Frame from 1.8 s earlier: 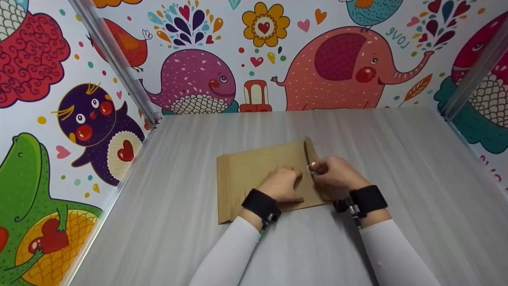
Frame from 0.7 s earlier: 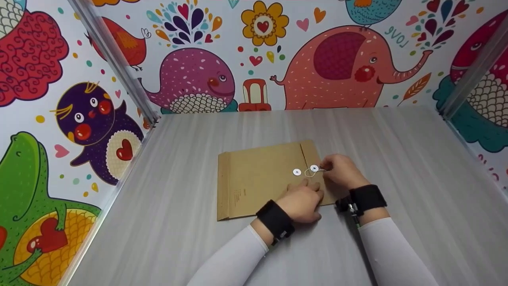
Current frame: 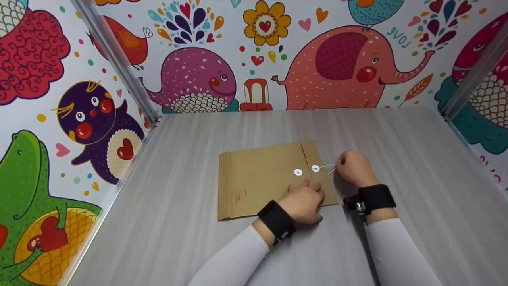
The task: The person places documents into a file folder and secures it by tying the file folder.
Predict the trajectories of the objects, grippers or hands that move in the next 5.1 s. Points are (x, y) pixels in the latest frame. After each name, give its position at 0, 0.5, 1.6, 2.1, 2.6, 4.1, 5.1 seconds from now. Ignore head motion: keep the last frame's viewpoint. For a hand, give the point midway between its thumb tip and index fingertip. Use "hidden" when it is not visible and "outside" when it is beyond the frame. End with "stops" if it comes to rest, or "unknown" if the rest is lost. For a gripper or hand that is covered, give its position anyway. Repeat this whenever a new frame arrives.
left hand: (321, 212) (321, 211) (321, 211) (321, 211) (320, 214) (309, 206) (302, 193)
right hand: (339, 169) (332, 163) (330, 151) (337, 155) (327, 178) (318, 181) (321, 174)

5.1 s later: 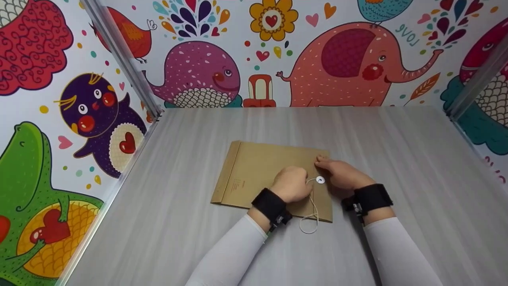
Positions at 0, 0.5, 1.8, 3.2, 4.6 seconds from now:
brown string-tie file folder: (276, 180) (276, 181) (275, 181) (274, 181) (267, 190)
left hand: (306, 190) (305, 188) (307, 190) (299, 184) (281, 180)
right hand: (324, 172) (323, 172) (317, 178) (320, 207) (318, 206)

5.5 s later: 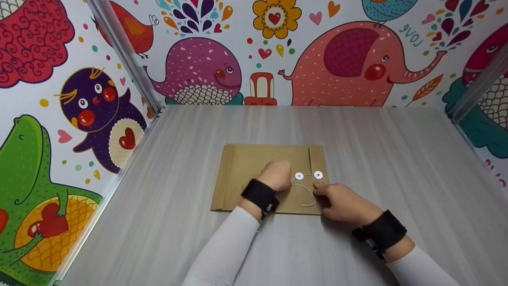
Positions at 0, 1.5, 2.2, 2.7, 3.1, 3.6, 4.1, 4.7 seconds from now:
brown string-tie file folder: (272, 179) (277, 174) (276, 180) (277, 185) (276, 186) (275, 186) (277, 186) (281, 191)
left hand: (285, 185) (291, 184) (304, 170) (311, 178) stops
right hand: (320, 204) (322, 199) (330, 205) (319, 206) (318, 209) (319, 208) (338, 204) (347, 199)

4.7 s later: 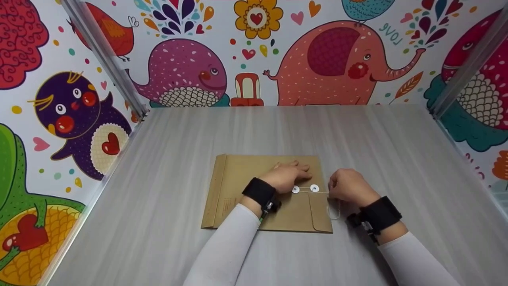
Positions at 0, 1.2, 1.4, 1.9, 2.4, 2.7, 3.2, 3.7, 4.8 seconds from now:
brown string-tie file folder: (268, 191) (284, 207) (284, 206) (283, 207) (284, 207) (283, 207) (284, 207) (284, 207) (280, 193)
right hand: (333, 198) (344, 177) (337, 175) (330, 173) (341, 189) (342, 187) (340, 194) (339, 197) (331, 200)

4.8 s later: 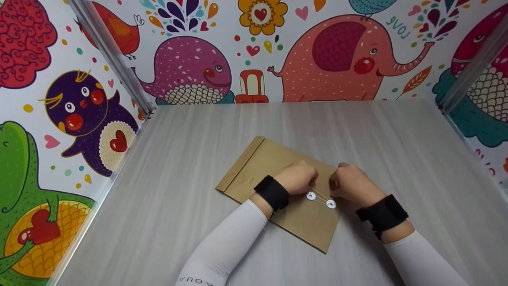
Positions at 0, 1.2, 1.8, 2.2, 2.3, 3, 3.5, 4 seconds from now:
left hand: (309, 189) (298, 185) (301, 188) (297, 175) (302, 181) (302, 188) stops

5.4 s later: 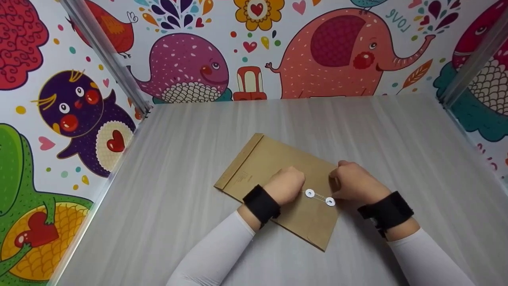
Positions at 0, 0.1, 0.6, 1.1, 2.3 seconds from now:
left hand: (297, 188) (295, 190) (296, 206) (315, 225) unknown

